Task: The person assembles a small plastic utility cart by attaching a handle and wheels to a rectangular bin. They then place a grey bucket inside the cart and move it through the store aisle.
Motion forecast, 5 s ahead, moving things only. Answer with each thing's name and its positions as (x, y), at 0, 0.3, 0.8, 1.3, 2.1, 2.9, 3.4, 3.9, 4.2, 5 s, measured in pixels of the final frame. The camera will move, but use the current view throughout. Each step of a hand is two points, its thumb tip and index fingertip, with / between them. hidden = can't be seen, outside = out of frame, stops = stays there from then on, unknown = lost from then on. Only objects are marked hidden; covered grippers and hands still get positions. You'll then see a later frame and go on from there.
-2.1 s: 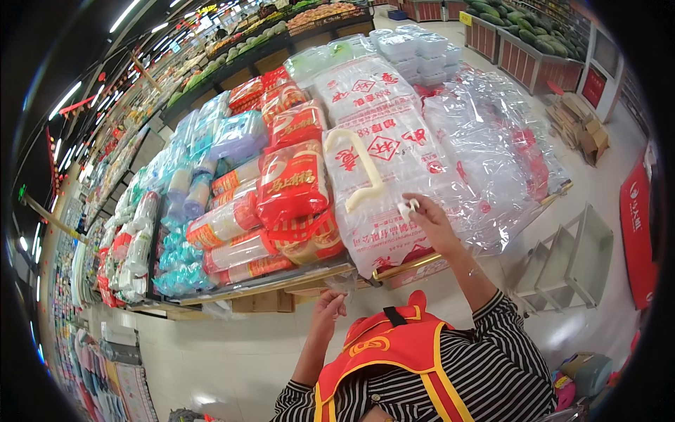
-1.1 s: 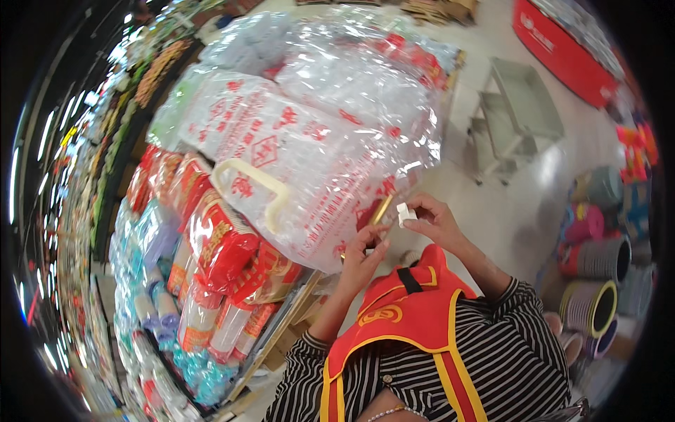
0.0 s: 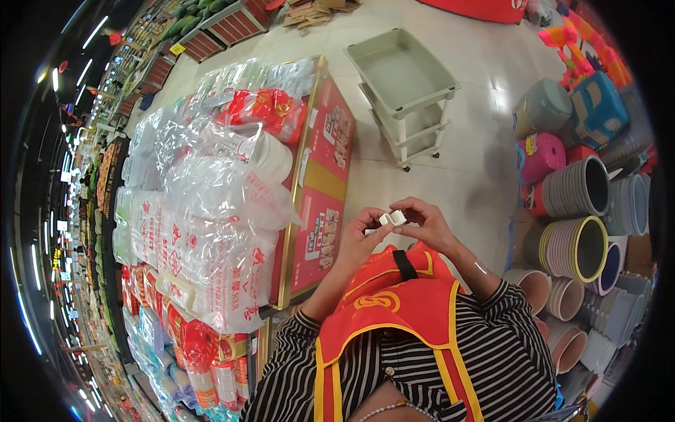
cream U-shaped plastic handle: (175, 285) (175, 285) (175, 285) (175, 285) (175, 285) (175, 285) (175, 285) (169, 282) (119, 304) (266, 117)
small white plastic clip: (398, 217) (410, 191) (402, 129) (411, 105) (418, 91) (380, 101) (352, 142) (344, 177) (357, 168) (381, 110)
small white plastic clip: (385, 219) (398, 187) (387, 152) (397, 124) (412, 110) (354, 156) hidden hidden hidden hidden
left hand: (389, 224)/(388, 218) (398, 189)/(402, 193) (394, 129)/(405, 141) (403, 109)/(407, 118) (407, 92)/(418, 102) (349, 141)/(353, 140) (185, 275)/(180, 277) (194, 297)/(190, 298) (138, 305)/(139, 299) (262, 177)/(277, 168)
right hand: (396, 231)/(392, 208) (413, 205)/(408, 183) (404, 140)/(401, 120) (416, 102)/(410, 103) (424, 87)/(415, 91) (381, 95)/(379, 101) (348, 131)/(345, 138) (336, 164)/(338, 172) (347, 158)/(351, 166) (384, 98)/(374, 105)

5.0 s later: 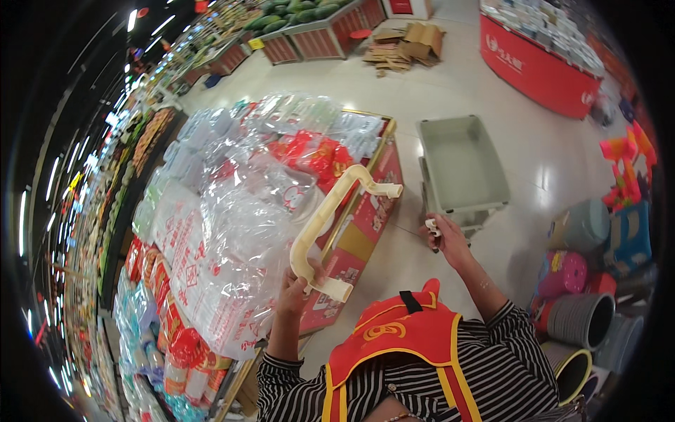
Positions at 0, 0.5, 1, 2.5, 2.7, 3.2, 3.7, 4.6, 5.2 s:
cream U-shaped plastic handle: (322, 214) (369, 224) (373, 226) (359, 245) (360, 247) (365, 248) (366, 247) (369, 250) (366, 255)
small white plastic clip: (432, 226) (433, 219) (435, 213) (426, 207) (426, 211) (426, 213) (430, 214) (421, 219) (422, 222)
left hand: (302, 279)/(317, 267) (336, 301)/(347, 284) (335, 306)/(347, 292) (352, 231)/(374, 237) (355, 240)/(372, 241) (361, 247)/(379, 246) (363, 244)/(379, 246) (357, 270)/(372, 269) (352, 255)/(370, 264)
right hand: (440, 217)/(428, 218) (438, 209)/(427, 211) (443, 206)/(430, 204) (437, 205)/(425, 195) (434, 210)/(425, 200) (433, 210)/(423, 202) (438, 206)/(431, 208) (431, 209)/(420, 215) (431, 211)/(419, 215)

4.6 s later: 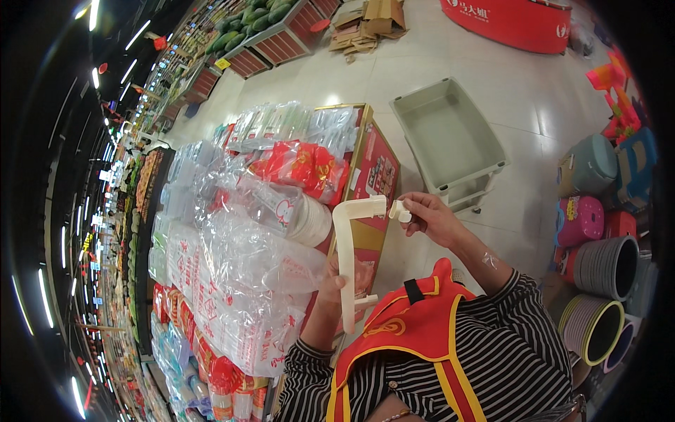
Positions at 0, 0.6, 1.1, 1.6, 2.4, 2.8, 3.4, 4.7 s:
cream U-shaped plastic handle: (346, 262) (345, 266) (350, 269) (352, 271) (399, 243) (417, 253) (421, 314) (412, 280)
small white plastic clip: (401, 212) (403, 215) (405, 215) (402, 214) (399, 171) (399, 172) (390, 249) (465, 210)
left hand: (338, 284)/(356, 278) (331, 269)/(353, 273) (336, 271)/(355, 276) (337, 270)/(359, 275) (386, 243)/(408, 245) (437, 273)/(448, 264) (382, 283)/(395, 267) (357, 272)/(365, 261)
right hand: (408, 200)/(399, 207) (408, 202)/(398, 208) (407, 201)/(396, 209) (406, 199)/(392, 206) (385, 180)/(387, 185) (388, 197)/(386, 189) (382, 272)/(383, 259) (451, 217)/(453, 208)

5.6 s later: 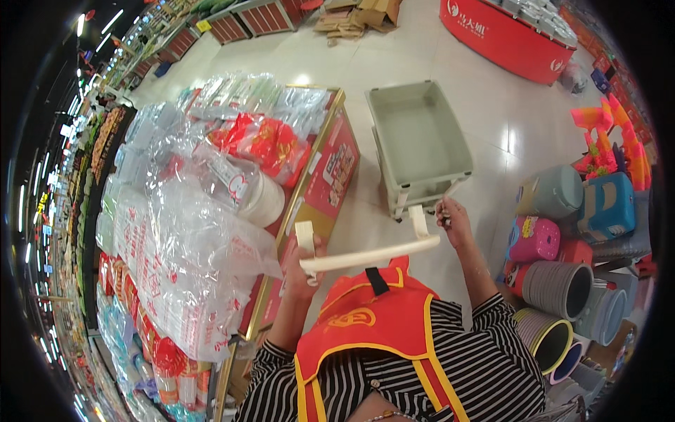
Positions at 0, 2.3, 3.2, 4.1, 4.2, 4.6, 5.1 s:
cream U-shaped plastic handle: (371, 255) (376, 210) (424, 169) (438, 167) (448, 167) (478, 176) (457, 202)
small white plastic clip: (445, 219) (444, 221) (473, 193) hidden hidden hidden hidden
small white plastic clip: (313, 279) (329, 269) (377, 214) hidden hidden hidden hidden
left hand: (309, 251)/(317, 242) (329, 245)/(340, 246) (383, 199)/(384, 196) (402, 159)/(397, 154) (417, 145)/(415, 138) (433, 181)/(417, 173) (419, 205)/(401, 198)
right hand: (444, 198)/(441, 209) (428, 221)/(435, 210) (461, 192)/(468, 185) (461, 196)/(458, 202) (456, 203)/(452, 209) (450, 195)/(443, 193) (453, 217)/(447, 211)

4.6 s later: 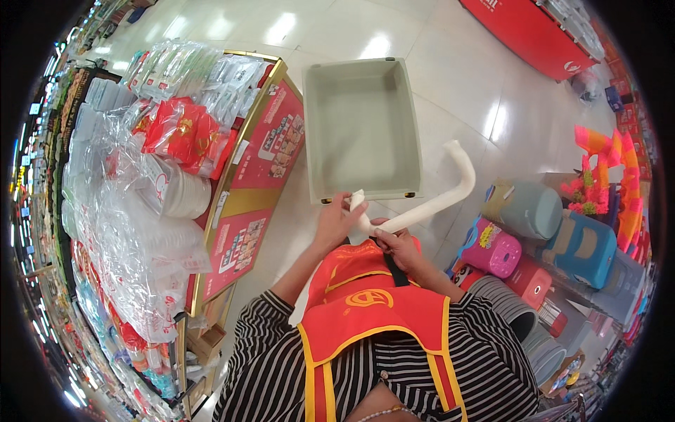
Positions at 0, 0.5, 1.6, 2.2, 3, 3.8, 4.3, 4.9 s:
cream U-shaped plastic handle: (424, 210) (393, 228) (375, 233) (374, 231) (376, 235) (379, 238) (378, 237) (373, 234)
left hand: (362, 207)/(347, 190) (345, 225)/(329, 209) (339, 221)/(326, 208) (336, 215)/(325, 208) (335, 223)/(326, 206) (336, 219)/(329, 210) (336, 220)/(328, 211) (334, 215)/(326, 207)
right hand: (378, 231)/(373, 222) (382, 247)/(380, 234) (414, 215)/(426, 198) (414, 216)/(426, 199) (418, 224)/(431, 203) (419, 223)/(430, 206) (418, 211)/(427, 199) (416, 210)/(425, 198)

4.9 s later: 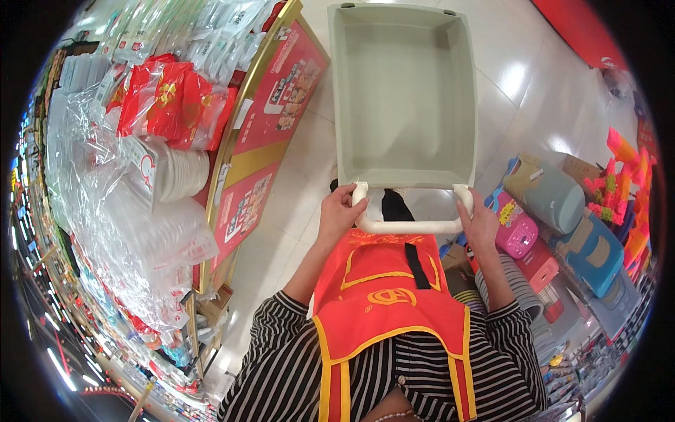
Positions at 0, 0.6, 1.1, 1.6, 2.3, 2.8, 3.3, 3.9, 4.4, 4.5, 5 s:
cream U-shaped plastic handle: (411, 227) (412, 232) (413, 229) (414, 230) (412, 224) (421, 221) (435, 216) (406, 210) (406, 209) (408, 210) (412, 210)
grey-green three-tier plastic cart: (402, 97) (406, 100) (406, 99) (407, 99) (406, 90) (404, 89) (405, 96) (389, 90) stops
left hand: (366, 201)/(354, 188) (367, 208)/(355, 203) (369, 201)/(356, 211) (370, 202)/(358, 207) (366, 194)/(358, 201) (380, 191)/(371, 198) (388, 198)/(377, 196) (385, 184)/(378, 188) (388, 188)/(378, 183) (389, 190)/(381, 184) (389, 190)/(388, 185)
right hand: (461, 203)/(471, 189) (461, 210)/(473, 194) (461, 205)/(473, 193) (462, 202)/(474, 196) (459, 196)/(473, 194) (465, 192)/(476, 189) (475, 189)/(486, 186) (408, 153)/(414, 147) (347, 143)/(357, 143) (349, 143)/(358, 144) (344, 142)/(352, 144)

